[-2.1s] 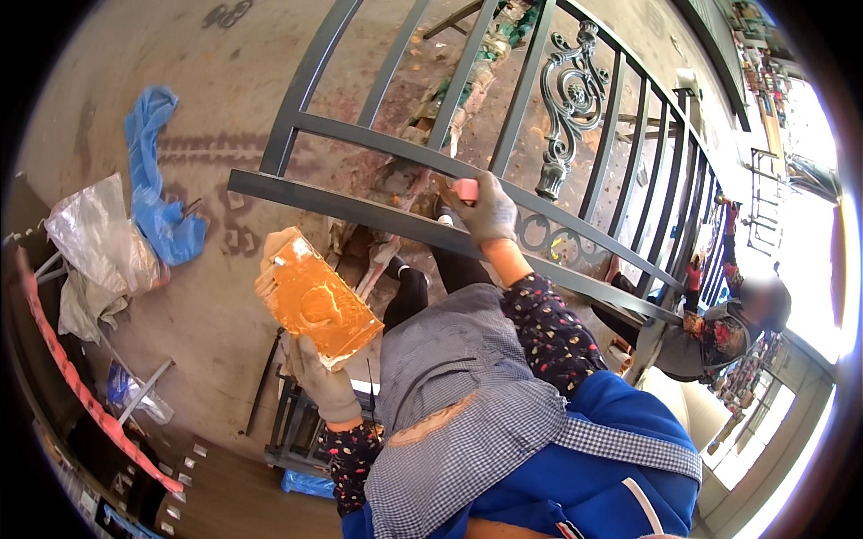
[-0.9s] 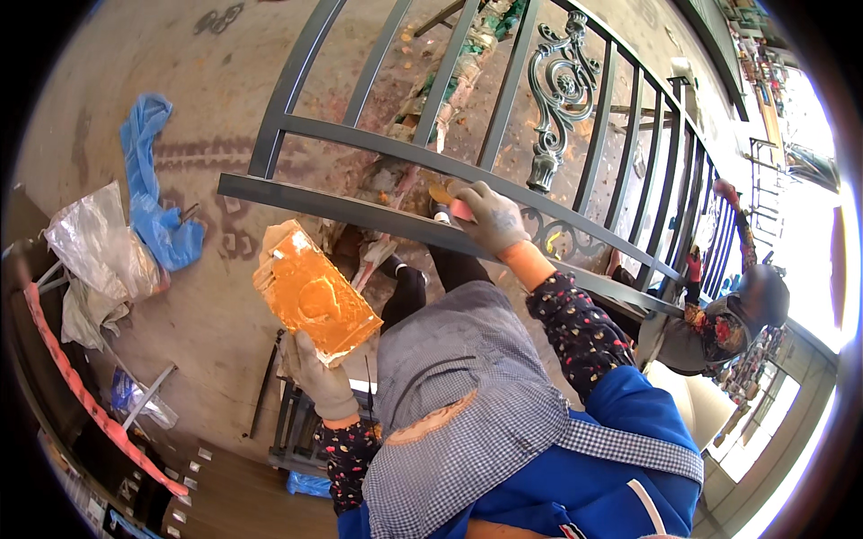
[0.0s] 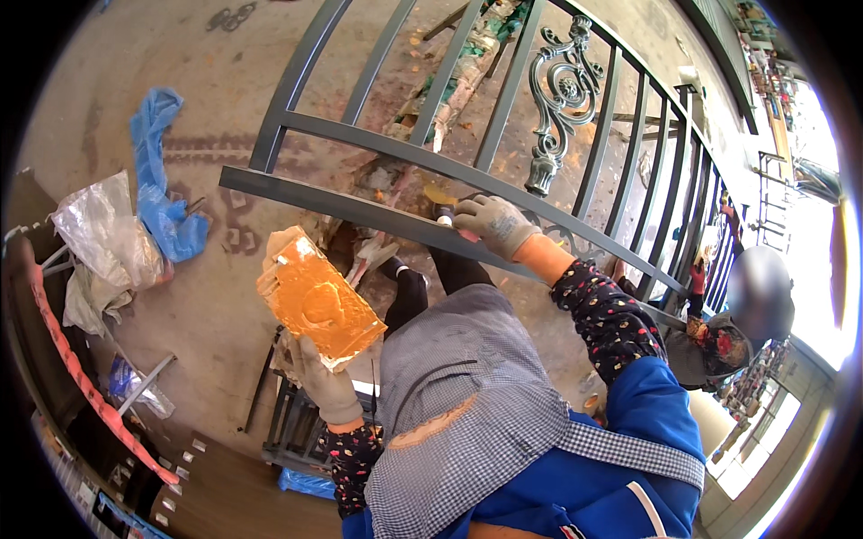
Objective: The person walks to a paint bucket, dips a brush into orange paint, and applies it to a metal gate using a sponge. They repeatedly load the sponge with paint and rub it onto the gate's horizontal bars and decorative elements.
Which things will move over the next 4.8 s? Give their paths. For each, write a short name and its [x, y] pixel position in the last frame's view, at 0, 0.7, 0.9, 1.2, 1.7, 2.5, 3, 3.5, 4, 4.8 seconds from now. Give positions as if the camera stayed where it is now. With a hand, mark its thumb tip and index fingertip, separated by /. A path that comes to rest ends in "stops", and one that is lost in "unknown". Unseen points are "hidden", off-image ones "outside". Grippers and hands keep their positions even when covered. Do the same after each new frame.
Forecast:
cardboard palette covered in orange paint: [320, 299] [331, 293] [332, 288] [337, 280] [384, 242] [435, 225] [356, 217] [356, 213] [357, 210] [351, 212]
small pink sponge: [468, 233] [467, 209] [480, 202] [474, 199] [484, 248] [442, 292] [512, 228] [487, 209] [505, 216] [463, 236]
left hand: [339, 348]/[303, 330] [345, 340]/[314, 323] [345, 337]/[314, 320] [336, 328]/[319, 306] [384, 292]/[366, 269] [401, 259]/[419, 249] [326, 245]/[354, 237] [326, 246]/[343, 230] [326, 242]/[344, 227] [320, 245]/[333, 228]
right hand: [477, 234]/[457, 227] [458, 212]/[475, 198] [471, 206]/[490, 195] [463, 208]/[483, 194] [481, 263]/[491, 231] [437, 299]/[453, 274] [503, 229]/[521, 223] [477, 208]/[497, 204] [492, 212]/[512, 212] [468, 240]/[461, 226]

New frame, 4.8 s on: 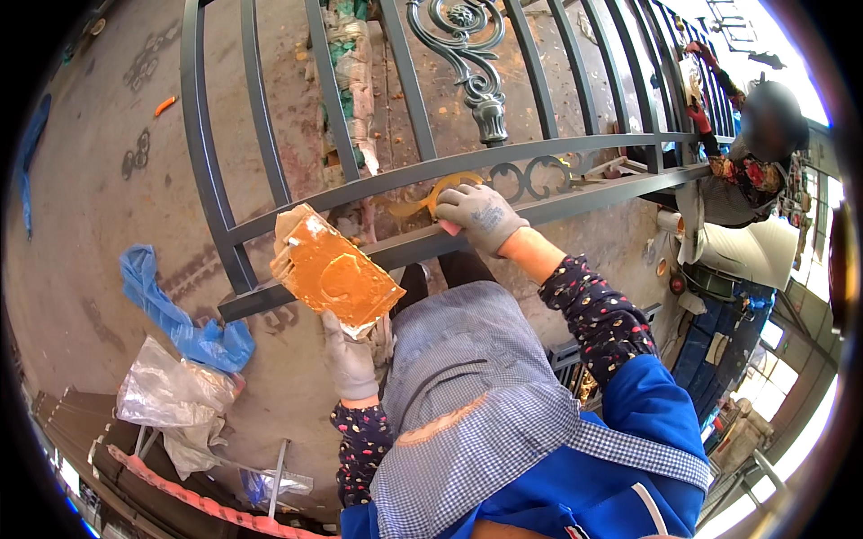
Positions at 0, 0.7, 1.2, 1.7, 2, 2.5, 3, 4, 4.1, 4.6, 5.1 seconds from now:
cardboard palette covered in orange paint: [336, 272] [338, 270] [344, 265] [348, 267] [347, 270] [348, 280] [354, 279] [365, 267] [365, 265] [367, 262] [368, 259]
small pink sponge: [450, 225] [502, 182] [488, 187] [470, 217] [492, 216] [492, 206] [491, 197] [511, 212] [525, 199] [515, 174] [517, 170]
left hand: [327, 321]/[332, 293] [333, 318]/[335, 290] [328, 316]/[339, 286] [335, 314]/[345, 288] [334, 316]/[341, 291] [340, 326]/[354, 298] [344, 326]/[351, 299] [354, 316]/[357, 290] [358, 314]/[358, 290] [352, 310]/[354, 283] [351, 306]/[355, 280]
right hand: [458, 224]/[442, 217] [496, 192]/[494, 177] [488, 195]/[492, 175] [478, 216]/[458, 214] [490, 213]/[469, 214] [495, 200]/[477, 199] [499, 196]/[487, 190] [518, 208]/[509, 206] [525, 198]/[517, 192] [503, 180]/[519, 169] [503, 175]/[522, 165]

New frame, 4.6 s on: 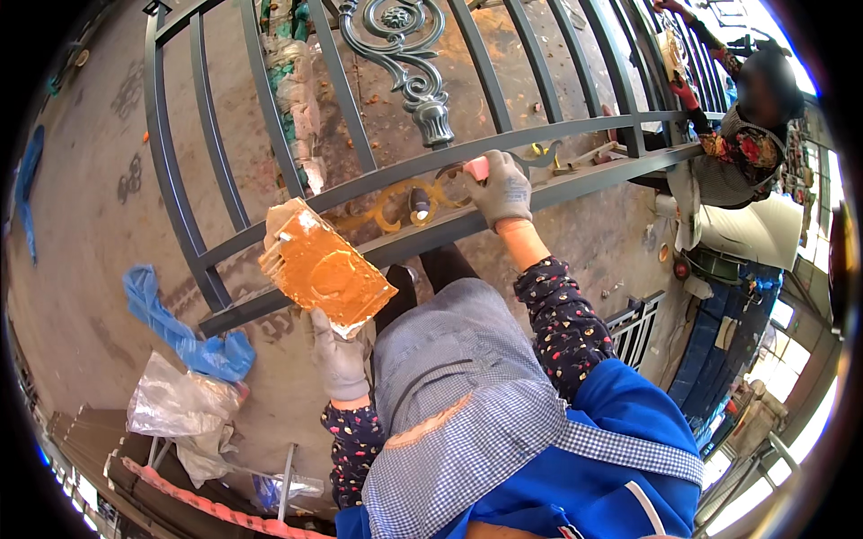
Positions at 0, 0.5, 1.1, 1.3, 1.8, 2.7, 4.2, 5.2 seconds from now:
cardboard palette covered in orange paint: [326, 268] [326, 265] [326, 263] [323, 264] [326, 261] [378, 240] [378, 232] [375, 266]
small pink sponge: [476, 168] [478, 164] [447, 178] [475, 168] [508, 173] [422, 265] [488, 177] [503, 178]
left hand: [313, 315]/[317, 290] [310, 312]/[317, 287] [311, 309]/[315, 284] [308, 310]/[313, 285] [310, 308]/[319, 285] [362, 285]/[373, 262] [372, 271]/[371, 257] [383, 309]/[373, 291]
right hand: [464, 175]/[480, 162] [464, 170]/[483, 159] [443, 183]/[461, 170] [464, 176]/[483, 164] [490, 180]/[504, 165] [418, 276]/[420, 248] [488, 185]/[490, 167] [508, 176]/[493, 177]

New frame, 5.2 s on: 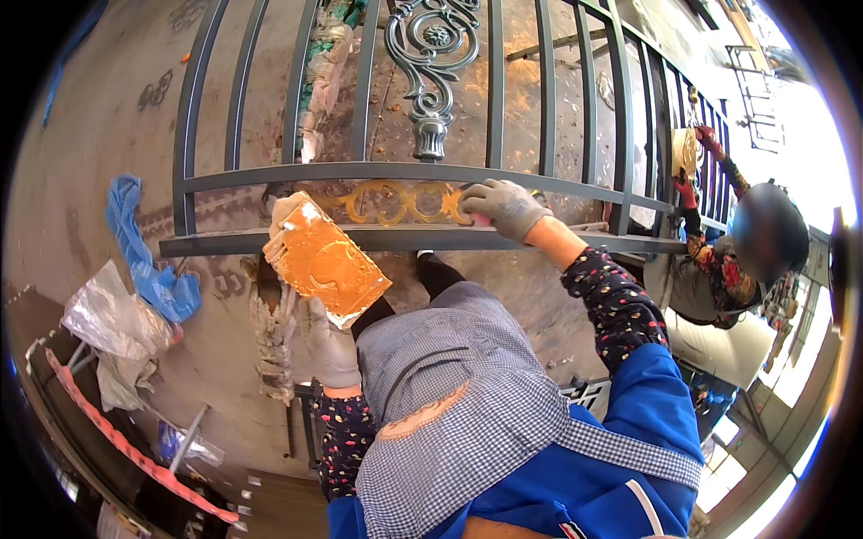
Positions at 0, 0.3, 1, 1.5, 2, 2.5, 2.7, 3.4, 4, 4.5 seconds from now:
cardboard palette covered in orange paint: [326, 260] [340, 275] [331, 256] [332, 249] [331, 235] [325, 238] [325, 240] [336, 243] stops
small pink sponge: [479, 218] [465, 226] [476, 206] [457, 185] [460, 195] [487, 206] [513, 212] [483, 222] [470, 229] [489, 208]
left hand: [319, 302]/[317, 283] [332, 314]/[337, 295] [322, 298]/[324, 278] [319, 290]/[325, 269] [308, 274]/[317, 255] [298, 275]/[307, 256] [297, 276]/[306, 257] [309, 281]/[321, 264] [320, 288]/[324, 269] [317, 286]/[326, 265]
right hand: [485, 219]/[469, 214] [469, 223]/[456, 220] [475, 205]/[464, 199] [447, 193]/[462, 177] [453, 199]/[474, 192] [480, 206]/[500, 202] [501, 212]/[521, 206] [484, 230]/[476, 214] [480, 226]/[463, 221] [492, 214]/[493, 198]

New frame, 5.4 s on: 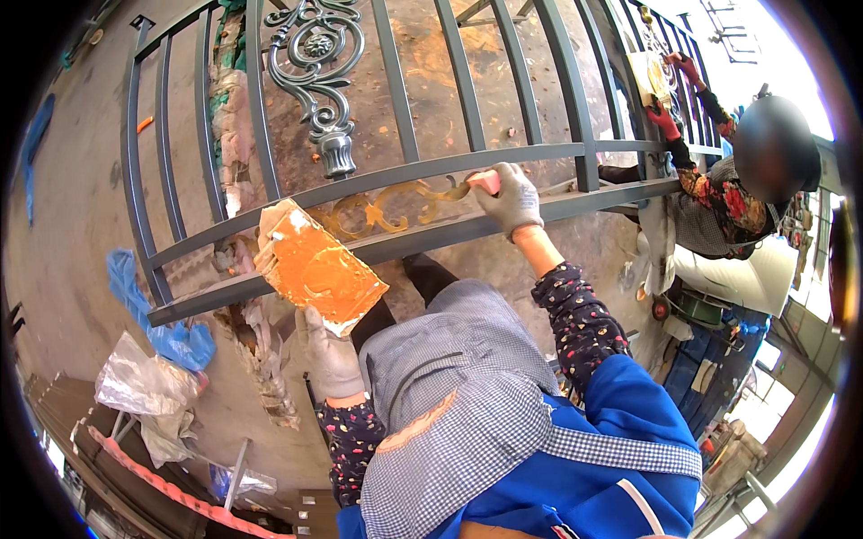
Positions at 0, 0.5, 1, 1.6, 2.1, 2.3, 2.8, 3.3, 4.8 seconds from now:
cardboard palette covered in orange paint: [320, 267] [322, 264] [330, 257] [364, 237] [363, 242] [355, 250] stops
small pink sponge: [484, 181] [476, 180] [502, 184] [393, 284] [436, 256] [498, 194] [473, 191] [470, 183] [504, 187]
left hand: [305, 313]/[313, 294] [305, 311]/[312, 289] [322, 304]/[322, 285] [356, 282]/[370, 262] [351, 284]/[362, 267] [337, 288]/[348, 268] [335, 289]/[344, 271] stops
right hand: [476, 187]/[490, 172] [471, 182]/[489, 173] [486, 191]/[502, 181] [394, 291]/[394, 268] [429, 268]/[437, 241] [485, 200]/[500, 187] [468, 197]/[481, 181] [463, 189]/[480, 178] [492, 194]/[502, 177]

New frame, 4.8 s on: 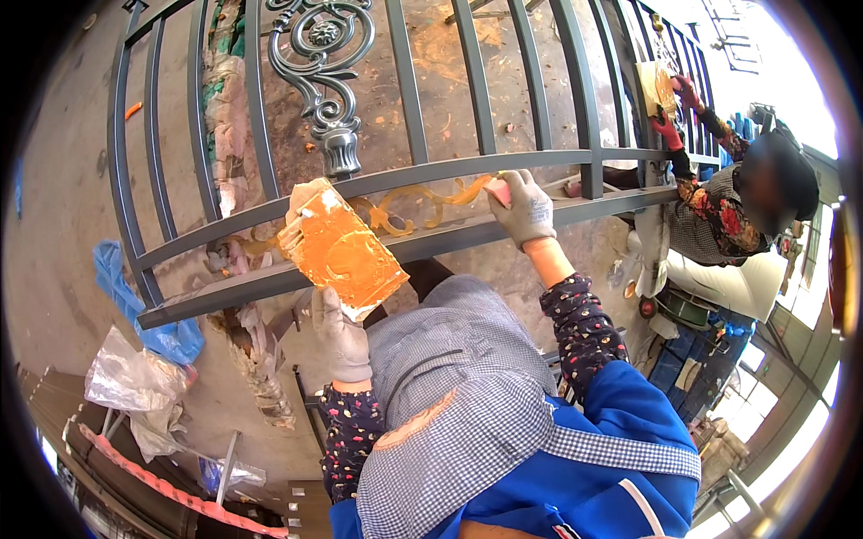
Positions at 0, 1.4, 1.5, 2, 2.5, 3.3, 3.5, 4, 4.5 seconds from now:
cardboard palette covered in orange paint: [343, 248] [344, 253] [344, 252] [341, 253] [335, 257] [333, 262] stops
small pink sponge: [499, 191] [490, 190] [476, 198] [494, 195] [458, 197] [450, 223] [452, 214] [455, 196] [429, 189]
left hand: [327, 293]/[336, 275] [325, 296]/[335, 278] [325, 297]/[336, 279] [324, 297]/[333, 276] [324, 303]/[330, 285] [323, 304]/[327, 283] [323, 306]/[325, 286] stops
right hand: [486, 198]/[497, 181] [477, 198]/[494, 184] [474, 199]/[487, 185] [485, 202]/[492, 185] [453, 203]/[460, 183] [458, 224]/[443, 216] [469, 214]/[453, 210] [455, 203]/[457, 188] [417, 198]/[432, 182]

